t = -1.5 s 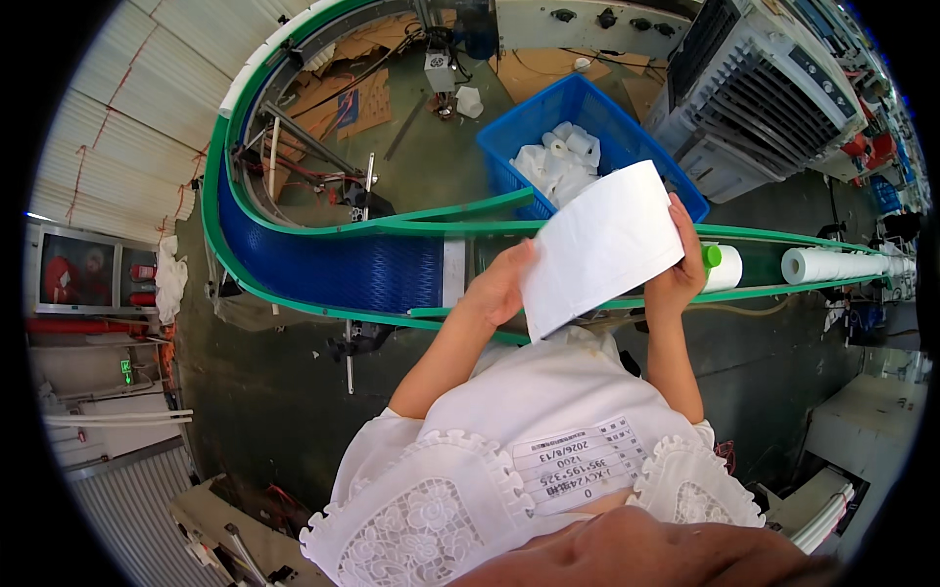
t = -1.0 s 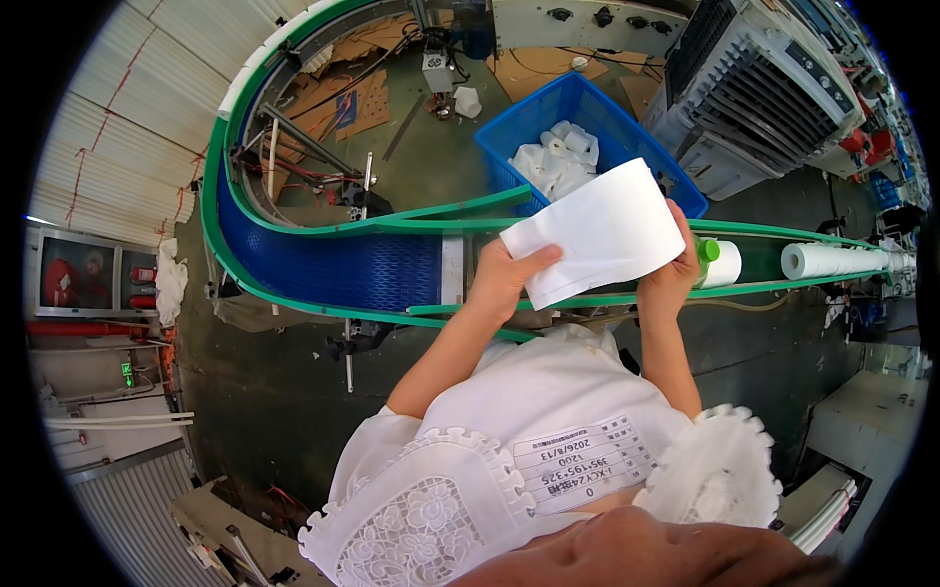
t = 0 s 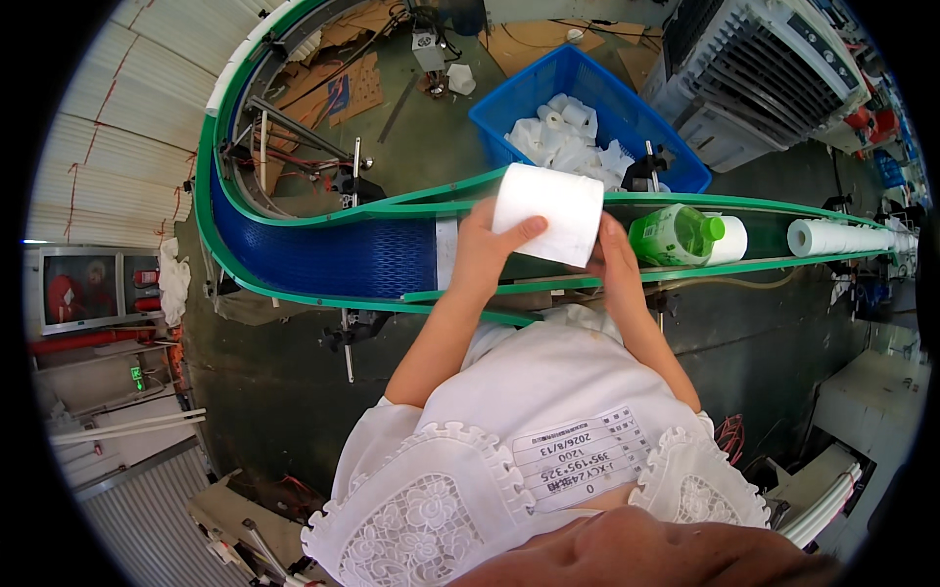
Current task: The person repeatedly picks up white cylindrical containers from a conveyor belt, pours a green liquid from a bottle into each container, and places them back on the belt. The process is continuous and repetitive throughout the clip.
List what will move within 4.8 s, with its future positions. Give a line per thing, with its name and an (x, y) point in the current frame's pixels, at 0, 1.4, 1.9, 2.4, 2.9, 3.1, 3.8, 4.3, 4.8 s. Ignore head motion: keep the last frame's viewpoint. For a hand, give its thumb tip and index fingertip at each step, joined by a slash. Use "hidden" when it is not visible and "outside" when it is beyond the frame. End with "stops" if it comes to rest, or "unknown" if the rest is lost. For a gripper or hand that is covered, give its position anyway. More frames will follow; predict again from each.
white toilet paper roll: (548, 214) (552, 266) (552, 290) (549, 312) (558, 318) (561, 299) (555, 299) stops
torn piece of white tissue: hidden hidden (529, 247) (404, 228) (352, 98) (446, 174) hidden hidden hidden
left hand: (543, 222)/(532, 203) (530, 236)/(532, 224) (509, 239)/(518, 246) (402, 210)/(432, 220) (526, 351)/(548, 244) (548, 346)/(555, 263) (542, 330)/(549, 310) (533, 329)/(537, 318) (539, 307)/(528, 306)
right hand: (602, 225)/(579, 219) (558, 295)/(567, 262) (554, 308)/(577, 275) (552, 329)/(567, 266) (563, 353)/(585, 271) (561, 342)/(592, 259) (570, 329)/(574, 281) (571, 331)/(573, 306) (583, 318)/(581, 302)

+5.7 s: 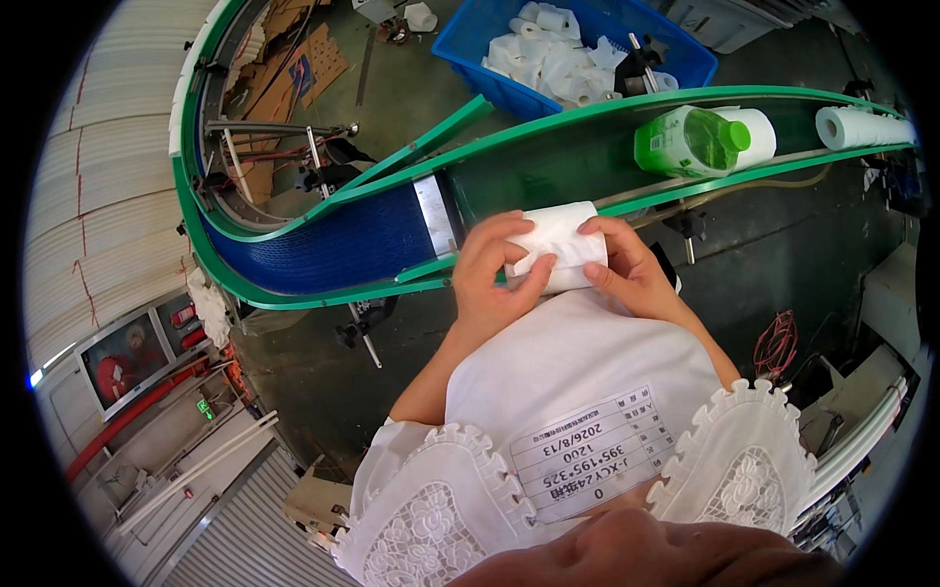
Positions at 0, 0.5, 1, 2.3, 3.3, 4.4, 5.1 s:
white toilet paper roll: (557, 247) (556, 245) (553, 250) (509, 200) (359, 279) (397, 246) (406, 234)
green plastic bottle: (689, 142) (689, 142) (689, 142) (684, 138) (625, 140) (669, 151) (659, 129)
left hand: (548, 257)/(521, 264) (547, 264)/(517, 266) (528, 265)/(476, 228) (483, 204)/(470, 175) (488, 207)/(471, 178) (487, 205)/(468, 173) (455, 204)/(448, 174)
right hand: (585, 274)/(581, 237) (596, 255)/(597, 253) (597, 256)/(610, 262) (675, 169)/(694, 110) (613, 152)/(575, 125) (664, 163)/(599, 112) (657, 184)/(655, 89)

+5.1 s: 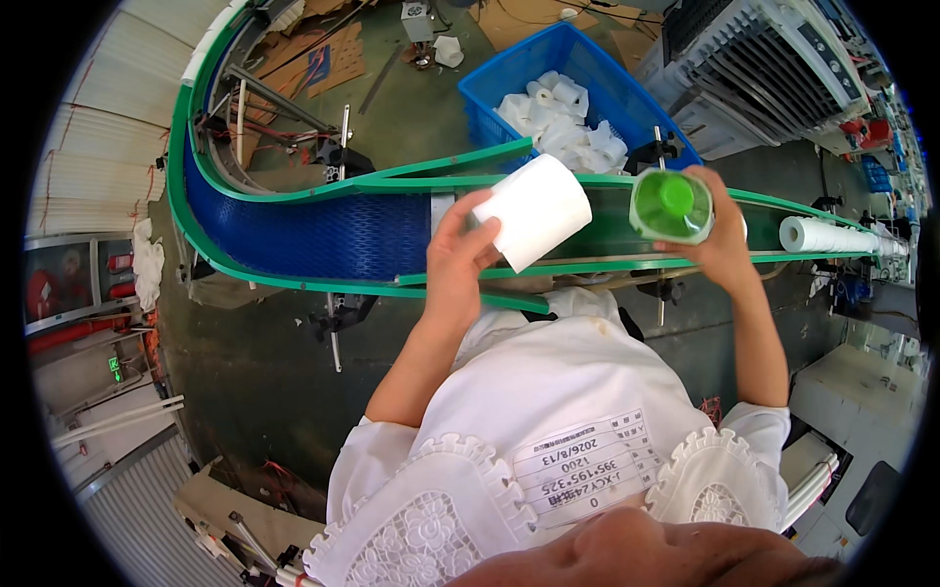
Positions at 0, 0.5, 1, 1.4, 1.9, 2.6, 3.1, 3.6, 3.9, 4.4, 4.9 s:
white toilet paper roll: (533, 211) (580, 199) (695, 200) (691, 194) (687, 205) (361, 239) (276, 215) (276, 215) hidden hidden hidden
green plastic bottle: (671, 205) (656, 231) stops
white toilet paper roll: (707, 228) (707, 228) (707, 228) (707, 228) (707, 228) (693, 225) (759, 202) (688, 123) (629, 102) (592, 93) (704, 84)
torn piece of white tissue: hidden hidden hidden hidden hidden hidden hidden hidden hidden (565, 175) (472, 17)
left hand: (493, 220)/(487, 193) (492, 211)/(496, 178) (555, 205)/(557, 158) (585, 253)/(607, 244) (517, 229)/(504, 195) (322, 239)/(311, 235) (585, 193)/(581, 126) (648, 189)/(672, 134) (625, 188)/(623, 160) (577, 192)/(581, 191) (508, 29)/outside
right hand: (659, 247)/(677, 175) (683, 260)/(709, 202) (599, 265)/(615, 228) (600, 251)/(618, 217) (590, 258)/(606, 224) (719, 208)/(726, 212) (768, 227)/(786, 200) (744, 169)/(772, 150) (697, 113)/(703, 115) (662, 103)/(636, 92) (763, 134)/(730, 105)

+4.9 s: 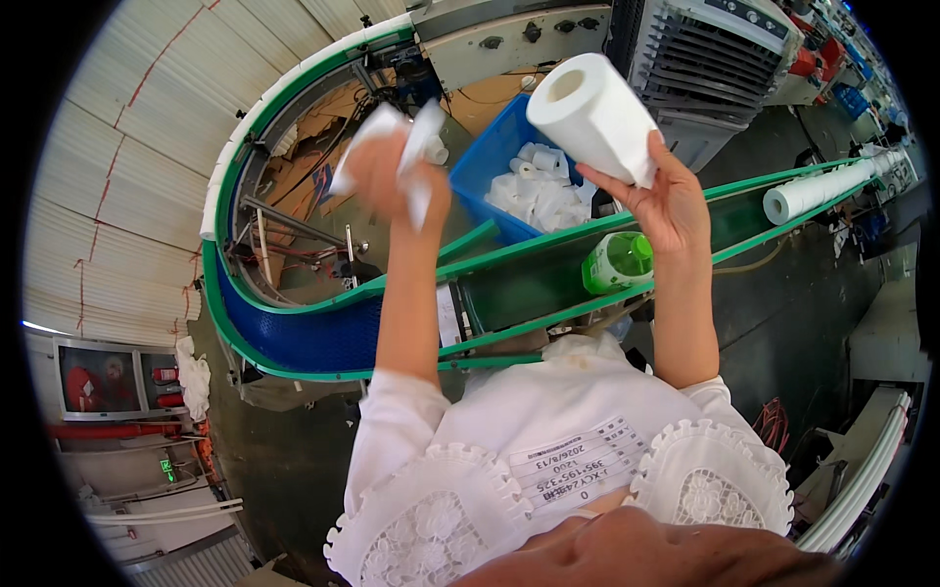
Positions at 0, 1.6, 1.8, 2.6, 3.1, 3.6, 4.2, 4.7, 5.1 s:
green plastic bottle: (618, 263) (618, 263) (618, 263) (618, 263) (624, 247) (590, 237) (618, 185) (635, 185) (617, 249)
white toilet paper roll: (593, 117) (541, 343) (539, 342) (527, 307) (490, 286) (501, 256) (491, 267) (492, 268) (499, 254)
left hand: (420, 151)/(408, 123) (519, 346)/(514, 334) (514, 350)/(504, 330) (501, 340)/(494, 311) (468, 304)/(464, 285) (497, 283)/(496, 263) stops
right hand: (655, 133)/(625, 123) (571, 333)/(575, 330) (570, 335)/(583, 342) (619, 305)/(646, 284) (621, 280)/(629, 221) (597, 250)/(551, 225) (610, 203)/(574, 184) (628, 196)/(586, 174) (616, 265)/(566, 230)

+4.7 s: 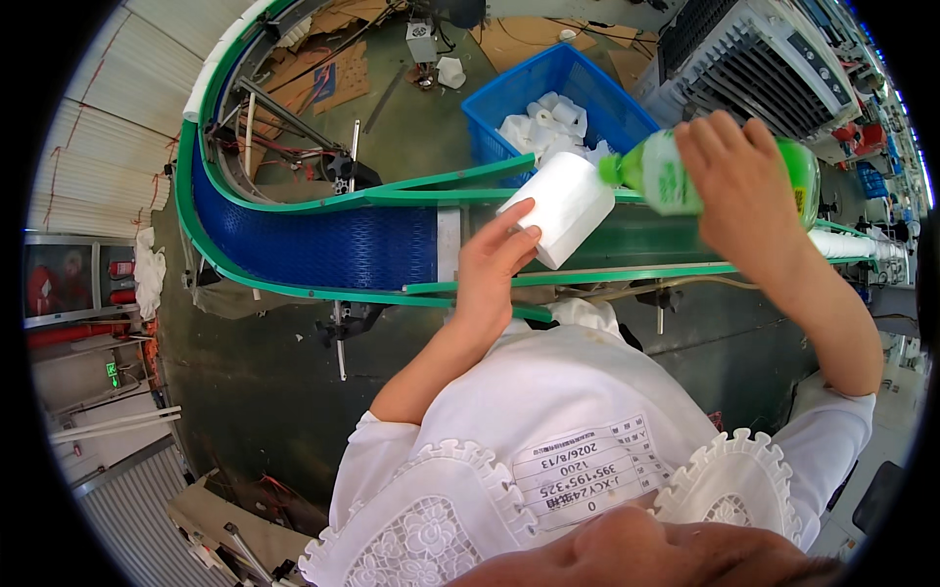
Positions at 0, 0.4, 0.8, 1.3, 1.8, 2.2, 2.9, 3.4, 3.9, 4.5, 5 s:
green plastic bottle: (714, 178) (673, 230) (677, 178) (648, 235) (654, 231) (654, 231) (654, 231) (660, 238) (637, 228) (743, 389) (738, 402)
white toilet paper roll: (560, 207) (582, 193) (568, 205) (595, 204) (662, 230) (675, 218) (466, 238) (235, 241) (208, 181) hidden hidden
left hand: (535, 231)/(531, 204) (543, 230)/(538, 201) (521, 229)/(522, 202) (502, 225)/(510, 200) (577, 220)/(585, 169) (591, 273)/(609, 258) (403, 235)/(395, 219) (300, 225)/(279, 213) (570, 293)/(576, 281) (750, 247)/(745, 231) (756, 223)/(755, 211)
right hand: (716, 188)/(689, 148) (685, 249)/(657, 195) (695, 221)/(709, 157) (675, 258)/(692, 206) (641, 232)/(636, 200) (631, 214)/(625, 186) (658, 244)/(675, 215) (657, 260)/(698, 212) (639, 253)/(671, 208) (753, 409)/(783, 401) (755, 406)/(775, 401)

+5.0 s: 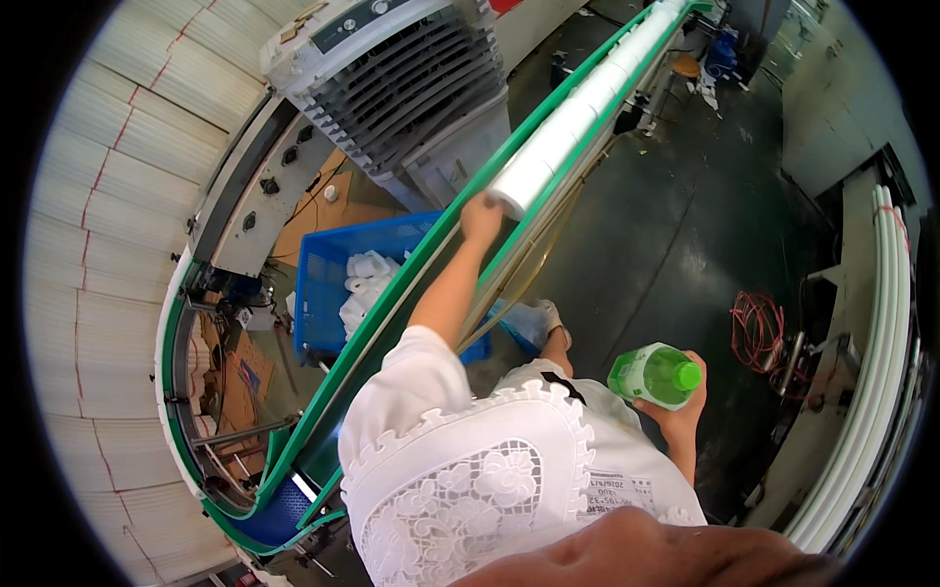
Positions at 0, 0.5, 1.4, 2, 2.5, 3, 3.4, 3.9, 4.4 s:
green plastic bottle: (654, 376) (657, 259) (577, 135) (575, 86) (570, 89) (609, 125) (653, 141) (614, 158) (584, 145)
white toilet paper roll: (513, 192) (507, 197) (488, 157) (490, 160) (474, 167) (407, 267) stops
white toilet paper roll: (536, 161) (536, 161) (536, 161) (536, 161) (536, 161) (536, 161) (543, 157) (522, 170) (516, 171)
left hand: (497, 206)/(489, 195) (484, 246)/(476, 241) (520, 202)/(489, 192) (523, 201)/(490, 188) (503, 213)/(472, 204) (459, 251)/(447, 240) (536, 189)/(521, 176) (513, 211)/(503, 210) (539, 203)/(505, 200)
right hand: (633, 404)/(679, 354) (635, 263)/(660, 208) (548, 130)/(519, 121) (544, 103)/(519, 97) (548, 91)/(513, 86) (597, 130)/(583, 87) (639, 133)/(631, 100) (619, 148)/(590, 107) (560, 146)/(541, 138)

